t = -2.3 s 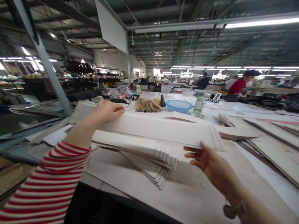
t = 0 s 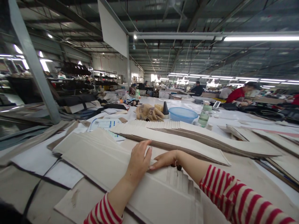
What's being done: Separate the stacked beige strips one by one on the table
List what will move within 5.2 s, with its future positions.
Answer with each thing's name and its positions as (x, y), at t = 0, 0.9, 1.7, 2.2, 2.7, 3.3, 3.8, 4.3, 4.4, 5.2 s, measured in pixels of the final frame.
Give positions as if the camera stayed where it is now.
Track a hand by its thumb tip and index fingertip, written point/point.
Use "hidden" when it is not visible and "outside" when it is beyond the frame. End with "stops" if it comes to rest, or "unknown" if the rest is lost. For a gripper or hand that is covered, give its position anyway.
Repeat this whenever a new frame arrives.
stack of beige strips: (126, 173) (155, 159) (167, 162) (172, 166) (165, 164) (166, 163) (179, 163) (182, 165) (184, 165) (200, 171)
left hand: (150, 148)/(152, 142) (169, 171)/(170, 152) (174, 177)/(177, 157) (179, 177)/(178, 159) (181, 173)/(178, 154) (185, 173)/(183, 155) (151, 140)/(151, 136) (115, 132)/(129, 135) (122, 132)/(136, 135) (137, 136)/(146, 141)

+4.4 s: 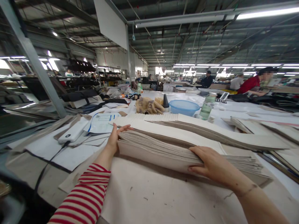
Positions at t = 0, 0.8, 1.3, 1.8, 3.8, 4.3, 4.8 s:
stack of beige strips: (174, 156) (189, 161) (188, 160) (188, 160) (197, 197) outside outside
left hand: (115, 124)/(130, 127) (131, 128)/(139, 132) (128, 127)/(139, 132) (133, 126)/(143, 133) (173, 150)/(167, 140) (246, 216)/(219, 174) outside/(224, 203)
right hand: (192, 168)/(188, 152) (183, 167)/(182, 147) (184, 166)/(176, 150) (180, 165)/(178, 148) unknown

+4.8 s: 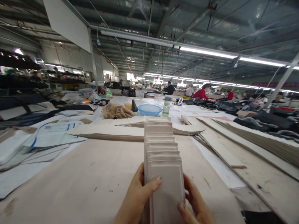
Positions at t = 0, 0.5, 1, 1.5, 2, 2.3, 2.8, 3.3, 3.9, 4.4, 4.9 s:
stack of beige strips: (164, 184) (161, 182) (160, 183) (159, 182) (159, 181) (161, 182) (159, 181) (158, 180) (159, 180) (159, 180) (162, 179)
left hand: (160, 177)/(157, 162) (159, 174)/(154, 163) (158, 176)/(153, 163) (157, 175)/(152, 164) (155, 175)/(151, 165) (157, 179)/(153, 166) (158, 180)/(151, 166) (157, 181)/(152, 166) (156, 183)/(152, 168) (158, 186)/(152, 168) (161, 186)/(150, 166)
right hand: (182, 193)/(181, 172) (179, 188)/(179, 168) (171, 177)/(180, 190) (171, 175)/(174, 172) (172, 179)/(172, 164) (169, 178)/(166, 173) (168, 177)/(164, 172) (167, 176)/(168, 158) (168, 180)/(168, 163) (166, 179)/(163, 166) (169, 175)/(172, 159)

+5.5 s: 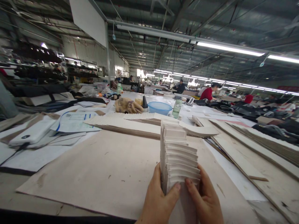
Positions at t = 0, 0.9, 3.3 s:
stack of beige strips: (180, 179) (175, 177) (178, 173)
left hand: (176, 185)/(166, 163) (177, 184)/(166, 163) (178, 193)/(167, 167)
right hand: (186, 180)/(191, 165) (182, 180)/(184, 165) (187, 184)/(186, 170)

